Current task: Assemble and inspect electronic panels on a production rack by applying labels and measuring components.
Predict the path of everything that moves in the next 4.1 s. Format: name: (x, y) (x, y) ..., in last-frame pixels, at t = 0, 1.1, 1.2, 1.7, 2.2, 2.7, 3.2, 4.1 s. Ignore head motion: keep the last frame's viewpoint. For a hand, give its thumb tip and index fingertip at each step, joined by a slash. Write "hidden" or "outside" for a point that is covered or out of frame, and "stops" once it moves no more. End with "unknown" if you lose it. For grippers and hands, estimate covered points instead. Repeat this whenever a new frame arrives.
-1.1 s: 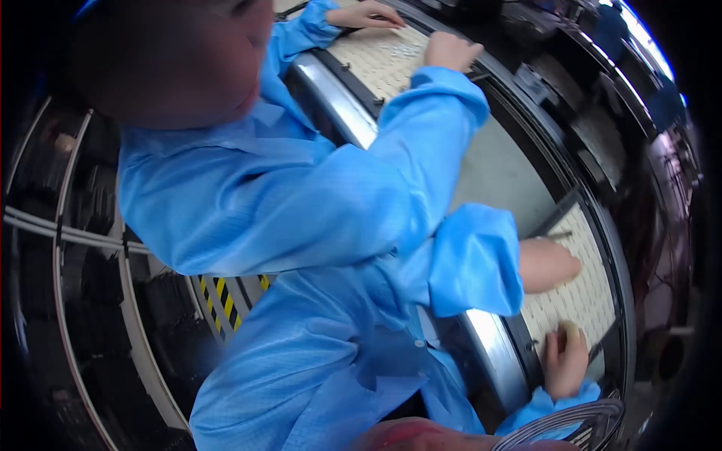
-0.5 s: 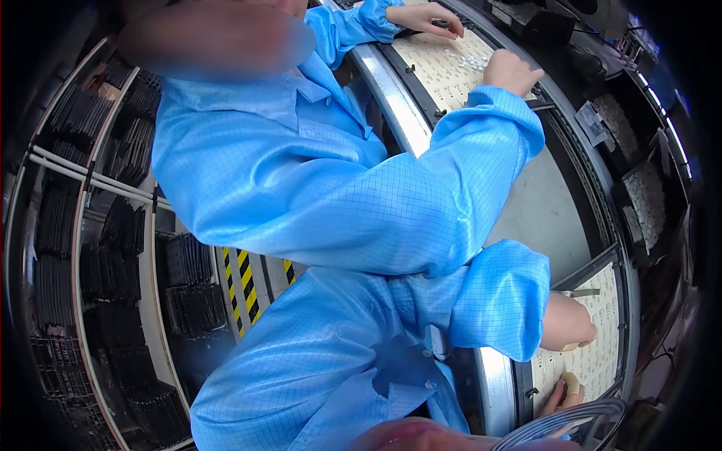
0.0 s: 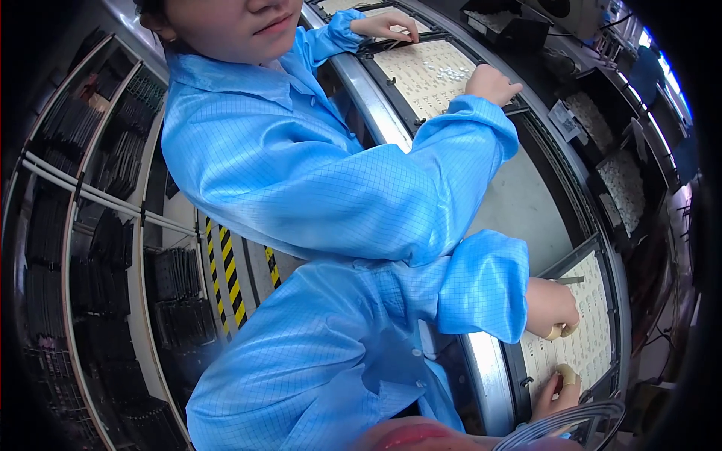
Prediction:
small white connector: hidden hidden hidden (550, 421) (532, 437) (535, 407) hidden hidden
left hand: (553, 329)/(558, 329) (542, 329)/(554, 334) (538, 317)/(555, 321) (523, 317)/(542, 318) (523, 321)/(542, 324) (527, 336)/(541, 324) (575, 281)/(574, 283) (620, 223)/(623, 210)
right hand: (559, 376)/(562, 369) (563, 419)/(569, 409) (560, 414)/(567, 402) (540, 432)/(562, 417) (529, 444)/(543, 428) (533, 418)/(545, 407) (538, 413)/(544, 398) (586, 405)/(590, 396)

